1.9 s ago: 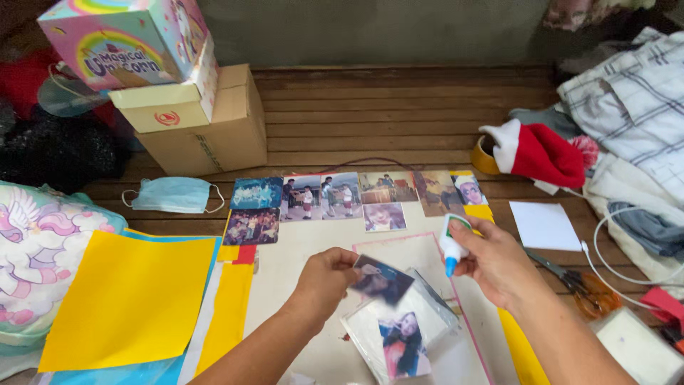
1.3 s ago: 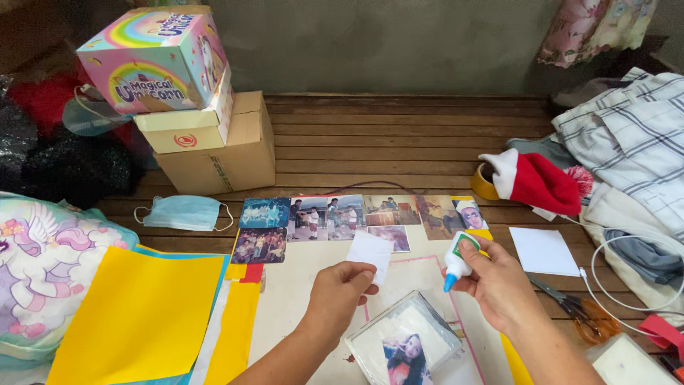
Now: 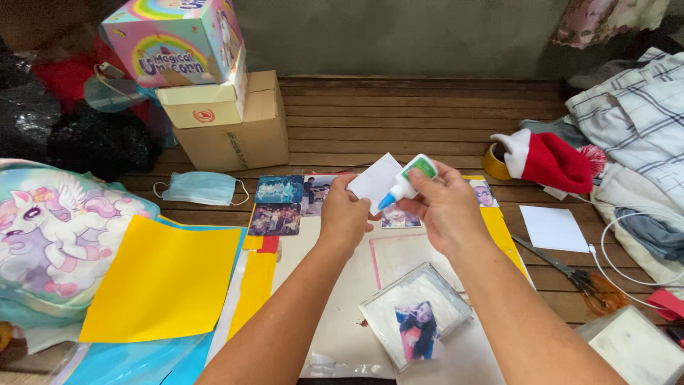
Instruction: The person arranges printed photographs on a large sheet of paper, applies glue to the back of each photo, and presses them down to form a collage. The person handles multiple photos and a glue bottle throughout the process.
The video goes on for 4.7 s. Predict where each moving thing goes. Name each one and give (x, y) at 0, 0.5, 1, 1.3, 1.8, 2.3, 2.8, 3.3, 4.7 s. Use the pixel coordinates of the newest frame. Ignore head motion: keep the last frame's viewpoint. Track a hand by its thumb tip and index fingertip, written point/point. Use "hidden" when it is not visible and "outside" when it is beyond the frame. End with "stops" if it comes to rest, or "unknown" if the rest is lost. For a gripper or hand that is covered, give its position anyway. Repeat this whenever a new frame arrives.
white glue bottle with blue nozzle: (410, 180) (449, 165) (463, 170) (460, 169) (459, 171) (452, 175) (440, 179) (439, 176) (436, 171)
photo of woman in blue cap: (376, 182) (398, 191) (402, 191) (407, 189) (408, 188) (404, 192) (405, 202) (401, 202) (421, 217)
left hand: (368, 202)/(353, 176) (376, 194)/(372, 190) (376, 198)/(377, 194) (374, 199)/(378, 195) (370, 198)/(379, 196) (366, 199)/(376, 199) (396, 185)/(406, 199) (392, 195)/(410, 203) (405, 214)/(417, 218)
right hand: (416, 171)/(418, 162) (462, 158)/(458, 155) (481, 161)/(470, 159) (479, 158)/(464, 157) (478, 159)/(463, 155) (470, 163)/(455, 160) (459, 167)/(441, 168) (453, 169)/(448, 167) (432, 175)/(456, 151)

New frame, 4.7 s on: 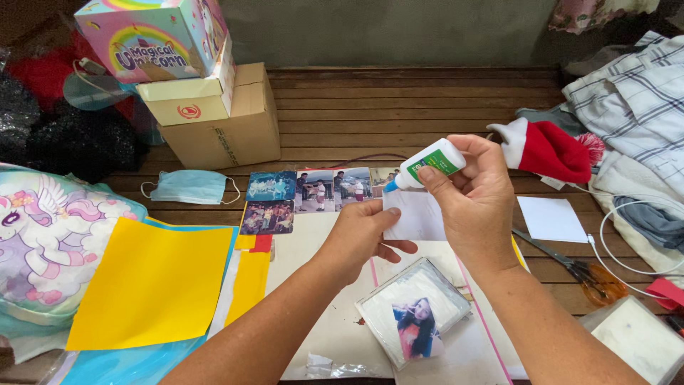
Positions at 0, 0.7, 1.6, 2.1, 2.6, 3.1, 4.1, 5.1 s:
white glue bottle with blue nozzle: (427, 166) (412, 174) (405, 185) (418, 171) (425, 167) (423, 168) (425, 168) (470, 152)
photo of woman in blue cap: (414, 214) (399, 203) (393, 205) (394, 206) (392, 207) (400, 213) (406, 214) (391, 198)
left hand: (397, 211)/(409, 215) (387, 203)/(397, 199) (380, 206)/(380, 199) (378, 206)/(382, 201) (377, 207)/(378, 191) (383, 215)/(384, 196) (388, 216)/(394, 207) (371, 202)/(379, 195)
right hand: (423, 170)/(447, 145) (410, 184)/(440, 161) (406, 193)/(422, 173) (415, 181)/(442, 158) (423, 177)/(446, 147) (418, 178)/(441, 147) (422, 177)/(444, 147) (466, 155)/(495, 129)

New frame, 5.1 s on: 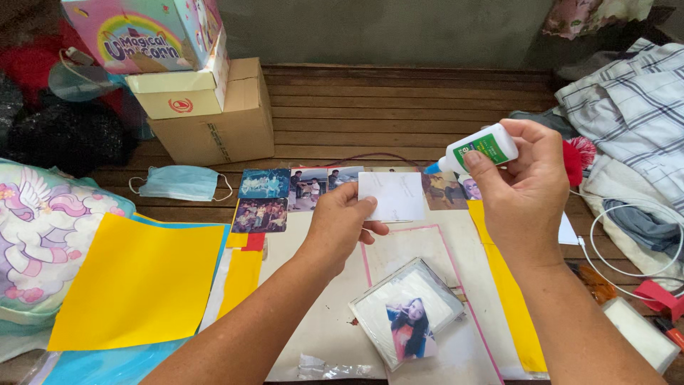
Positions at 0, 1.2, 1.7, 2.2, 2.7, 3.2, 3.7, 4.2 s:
white glue bottle with blue nozzle: (476, 151) (475, 152) (491, 158) (492, 169) (490, 267) (492, 271) (495, 276) (495, 276)
photo of woman in blue cap: (391, 197) (394, 198) (401, 205) (422, 224) (411, 230) (412, 215) (387, 248) (401, 217)
left hand: (372, 200)/(379, 194) (375, 200)/(381, 197) (380, 206)/(389, 206) (396, 222)/(408, 215) (388, 224)/(379, 213) (378, 215)/(387, 211) (387, 245)/(393, 246) (352, 234)/(357, 236)
right hand: (471, 154)/(501, 128) (470, 153)/(501, 128) (500, 152)/(510, 136) (503, 164)/(510, 145) (480, 258)/(485, 244) (434, 242)/(426, 242) (399, 244)/(389, 243) (425, 230)/(423, 233)

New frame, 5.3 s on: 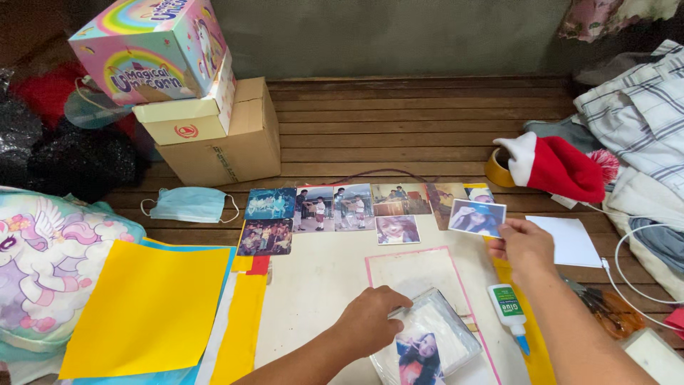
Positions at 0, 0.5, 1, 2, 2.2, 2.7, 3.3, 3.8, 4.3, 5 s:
photo of woman in blue cap: (477, 218) (468, 238) (448, 221) (437, 226) (436, 227) (435, 228) (434, 229) (435, 230) (435, 229) (433, 215)
left hand: (398, 327)/(409, 307) (369, 290)/(374, 279) (360, 259)/(354, 237) (367, 262)/(362, 243) (366, 261)/(361, 243) (367, 261)/(362, 243) (366, 260)/(361, 242) (367, 261)/(361, 243) (366, 261)/(361, 242) (359, 258)/(351, 245)
right hand: (503, 226)/(502, 225) (497, 242)/(493, 242) (474, 225)/(472, 225) (460, 225)/(459, 225) (459, 225)/(458, 224) (459, 227)/(459, 227) (456, 228)/(458, 228) (455, 229)/(458, 232) (455, 229)/(460, 228) (457, 220)/(457, 219)

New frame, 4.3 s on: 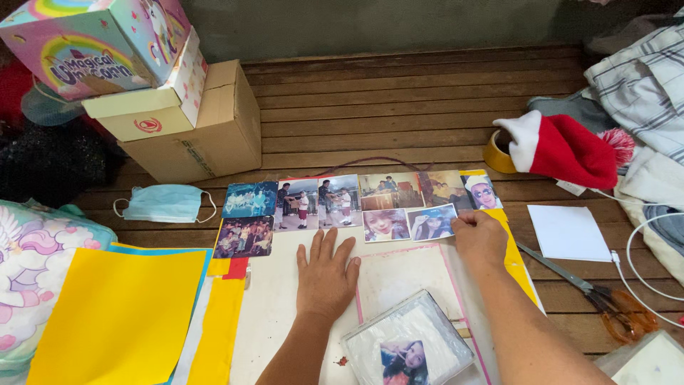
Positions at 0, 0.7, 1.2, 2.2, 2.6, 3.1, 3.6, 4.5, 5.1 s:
photo of woman in blue cap: (433, 222) (431, 208) (347, 225) (300, 247) (298, 247) stops
left hand: (356, 261)/(351, 240) (348, 258)/(340, 244) (299, 266)/(295, 255) (289, 269)/(279, 251) (290, 270)/(281, 253) stops
right hand: (455, 221)/(461, 220) (457, 212)/(457, 212) (372, 227)/(373, 226) (321, 247)/(324, 249) (318, 247)/(321, 249) (318, 247)/(322, 251) (321, 246)/(325, 247) (320, 247)/(324, 250) (311, 249)/(311, 240)

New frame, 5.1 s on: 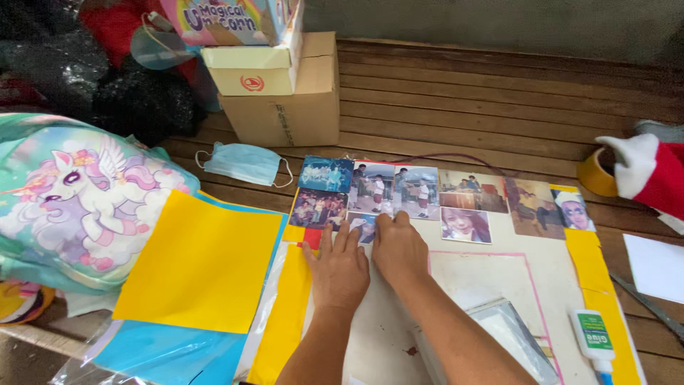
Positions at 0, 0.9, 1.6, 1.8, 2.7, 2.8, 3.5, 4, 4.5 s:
left hand: (360, 250)/(353, 232) (362, 253)/(353, 230) (361, 250)/(352, 231) (360, 250)/(352, 230) (359, 236)/(347, 211) (359, 236)/(346, 210) (360, 235)/(346, 211) (360, 236)/(347, 211) (363, 238)/(360, 216)
right hand: (380, 233)/(380, 224) (366, 244)/(354, 215) (396, 237)/(382, 217) (396, 236)/(385, 217) (401, 233)/(387, 217) (402, 233)/(388, 217) (402, 231)/(388, 217) (404, 231)/(389, 217) (402, 234)/(383, 216)

